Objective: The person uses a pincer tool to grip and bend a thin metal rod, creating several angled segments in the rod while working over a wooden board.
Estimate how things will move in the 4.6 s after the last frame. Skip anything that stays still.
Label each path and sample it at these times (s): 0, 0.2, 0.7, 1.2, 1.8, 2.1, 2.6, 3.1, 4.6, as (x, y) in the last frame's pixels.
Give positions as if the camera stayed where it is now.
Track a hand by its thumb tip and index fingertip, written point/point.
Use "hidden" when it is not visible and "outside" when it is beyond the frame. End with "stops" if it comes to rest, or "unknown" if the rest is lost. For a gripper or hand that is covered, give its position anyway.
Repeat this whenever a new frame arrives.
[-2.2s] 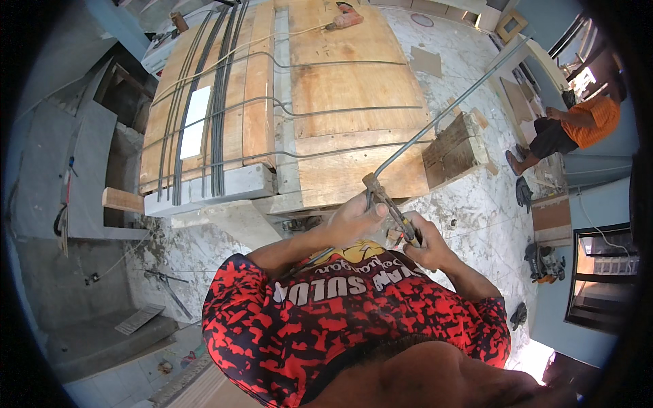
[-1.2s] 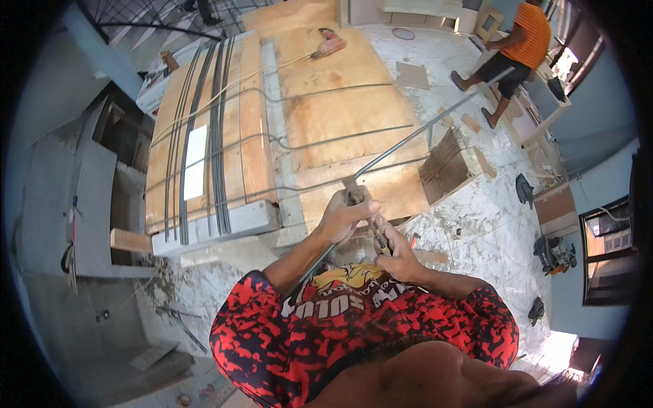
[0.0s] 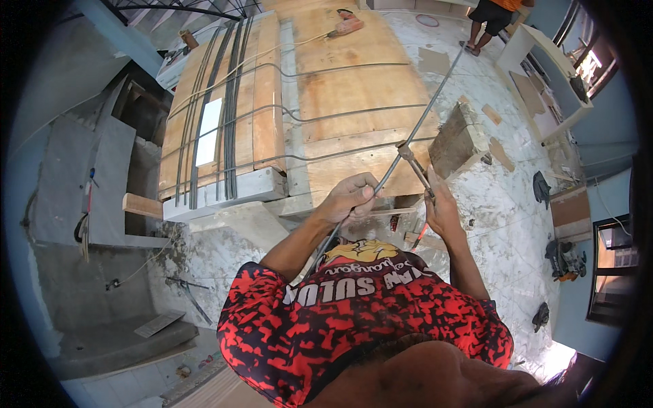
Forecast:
metal pincers: (418, 170) (416, 194) (443, 154) (471, 115) (435, 162) (397, 186) (393, 187) (383, 188) (358, 145)
thin bent metal rod: (386, 178) (396, 202) (398, 185) (404, 197) (379, 156) (376, 150) (385, 159) (387, 155) (357, 90)
left hand: (368, 187)/(376, 196) (379, 219)/(382, 216) (389, 201)/(383, 199) (366, 212)/(381, 210) (351, 190)/(364, 182) (352, 183)/(365, 182) (358, 191)/(367, 184) (358, 188)/(368, 180) (338, 166)/(339, 124)
right hand: (427, 195)/(428, 169) (417, 218)/(409, 196) (424, 174)/(427, 152) (444, 123)/(454, 107) (434, 184)/(430, 178) (410, 217)/(404, 199) (413, 213)/(402, 187) (389, 214)/(391, 201) (356, 204)/(351, 158)

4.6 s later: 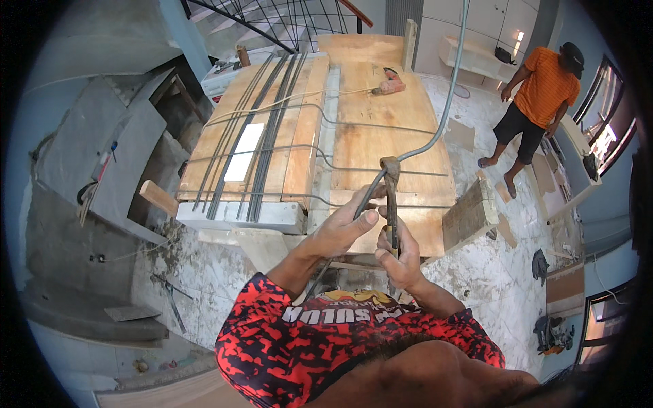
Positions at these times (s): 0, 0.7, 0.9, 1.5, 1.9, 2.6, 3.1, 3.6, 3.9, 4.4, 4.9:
metal pincers: (392, 202) (363, 140) (359, 141) (382, 146) (382, 156) (385, 165) (450, 153) (464, 146) (469, 168) (447, 210) (441, 214)
thin bent metal rod: (406, 155) (382, 93) (378, 89) (378, 96) (389, 106) (377, 124) (385, 172) (411, 206) (398, 198) (409, 202) (412, 214)
left hand: (379, 216)/(382, 180) (352, 137)/(354, 115) (347, 136)/(350, 114) (341, 152)/(346, 127) (359, 168)/(364, 139) (329, 186)/(342, 161) (352, 213)/(369, 195) (405, 239)/(426, 233) (410, 225)/(421, 227) (422, 228)/(428, 233) (424, 236)/(436, 235)
right hand: (379, 252)/(383, 212) (338, 194)/(348, 156) (341, 191)/(349, 150) (370, 190)/(363, 173) (363, 200)/(362, 178) (387, 194)/(388, 163) (437, 170)/(432, 159) (430, 167)/(444, 149) (457, 196)/(459, 169) (467, 237)/(458, 203) (468, 234)/(457, 210)

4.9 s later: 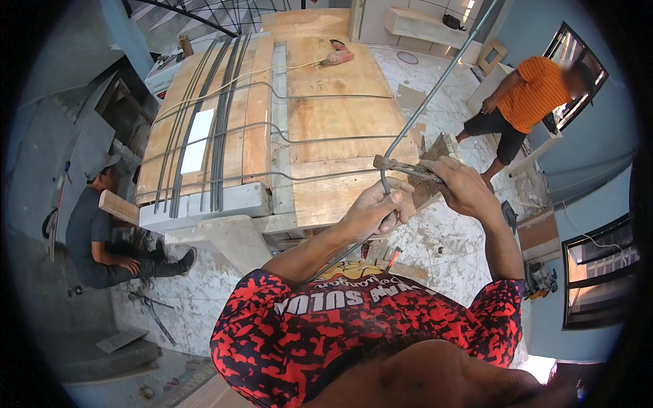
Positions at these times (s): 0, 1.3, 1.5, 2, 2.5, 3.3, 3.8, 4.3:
metal pincers: (410, 169) (390, 188) (391, 202) (402, 207) (401, 200) (383, 197) (368, 199) (349, 183)
thin bent metal rod: (383, 171) (367, 174) (362, 177) (374, 184) (371, 175) (352, 166) (342, 167) (315, 147)
left hand: (400, 192)/(410, 190) (382, 188)/(391, 195) (377, 203)/(389, 211) (376, 201)/(382, 195) (376, 195)/(399, 181) (354, 185)/(384, 178) (365, 200)/(366, 190) (326, 167)/(339, 170)
right hand: (441, 186)/(427, 163) (410, 216)/(403, 192) (418, 238)/(396, 199) (415, 257)/(404, 215) (435, 228)/(410, 188) (415, 228)/(390, 188) (394, 240)/(376, 197) (367, 222)/(355, 178)

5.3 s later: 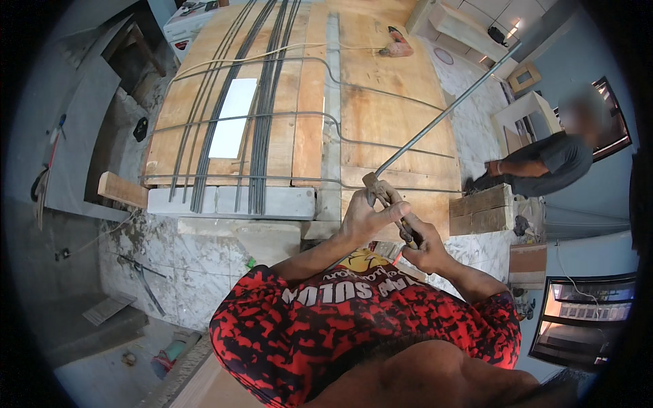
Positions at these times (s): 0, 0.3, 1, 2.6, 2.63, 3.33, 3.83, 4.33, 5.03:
metal pincers: (394, 211) (390, 202) (392, 197) (491, 233) (493, 234) (463, 222) (457, 221) (454, 222) (453, 230)
thin bent metal rod: (377, 173) (380, 166) (369, 168) (438, 211) (438, 211) (456, 215) (466, 210) stops
left hand: (406, 206)/(400, 201) (403, 197)/(397, 198) (374, 176)/(385, 175) (434, 221)/(446, 213) (434, 220)/(445, 213) (456, 224)/(457, 220) (459, 225)/(460, 226) (457, 226)/(451, 242) (454, 223)/(457, 225)
right hand: (406, 247)/(400, 202) (398, 247)/(397, 200) (413, 224)/(405, 195) (474, 255)/(484, 227) (476, 255)/(486, 227) (464, 236)/(465, 216) (459, 236)/(464, 214) (461, 241)/(465, 219) (449, 250)/(461, 226)

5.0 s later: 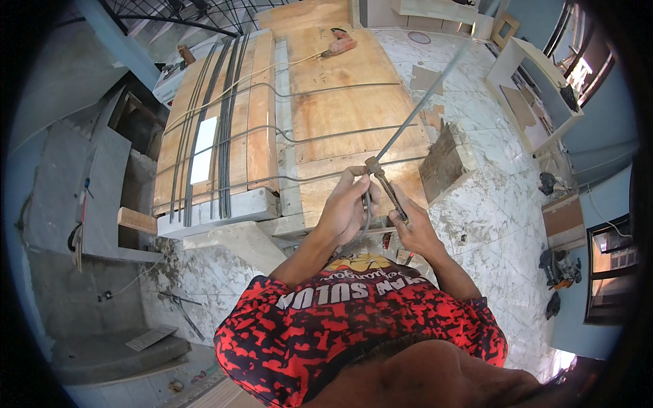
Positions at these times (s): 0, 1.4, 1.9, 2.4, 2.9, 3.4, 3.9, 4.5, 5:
metal pincers: (389, 190) (407, 191) (404, 194) (399, 204) (396, 207) (401, 209) (401, 215) (408, 190) (404, 197)
thin bent metal rod: (372, 165) (374, 171) (372, 177) (364, 183) (357, 183) (361, 182) (364, 180) stops
left hand: (364, 178)/(374, 181) (356, 187)/(373, 212) (353, 183)/(370, 207) (361, 195)/(374, 213) (355, 198)/(368, 213) (363, 203)/(370, 220) (362, 201)/(370, 221) (368, 202)/(380, 221) (363, 203)/(374, 226)
right hand: (394, 214)/(395, 183) (413, 225)/(406, 179) (407, 233)/(402, 189) (411, 243)/(397, 198) (410, 244)/(392, 201) (420, 249)/(399, 207) (413, 254)/(396, 217) (424, 230)/(407, 186) (414, 235)/(401, 190)

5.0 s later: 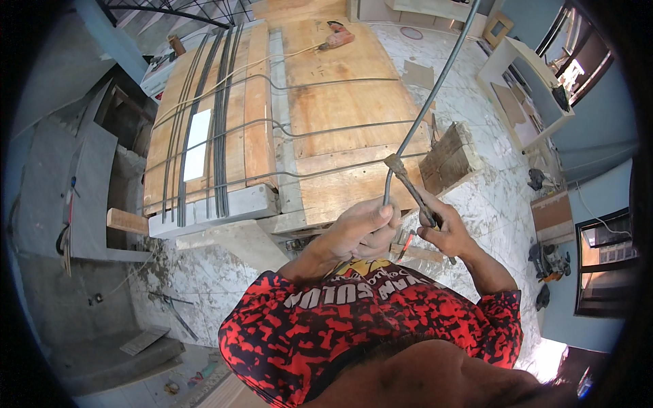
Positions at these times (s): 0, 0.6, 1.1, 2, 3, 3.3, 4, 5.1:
metal pincers: (416, 196) (409, 197) (401, 188) (406, 168) (391, 205) (386, 201) (369, 205) (366, 205)
thin bent metal rod: (389, 175) (383, 174) (378, 166) (350, 162) (311, 92) (297, 86) (292, 103) (277, 97)
left hand: (386, 204)/(395, 226) (386, 203)/(391, 226) (380, 189)/(385, 213) (350, 180)/(370, 195) (313, 104)/(302, 109) (297, 94)/(292, 95) (284, 100)/(286, 99) (266, 97)/(269, 95)
right hand: (425, 232)/(413, 188) (415, 235)/(409, 189) (402, 229)/(400, 185) (415, 197)/(407, 168) (391, 213)/(388, 197) (386, 215)/(384, 199) (369, 220)/(367, 220) (366, 218)/(366, 219)

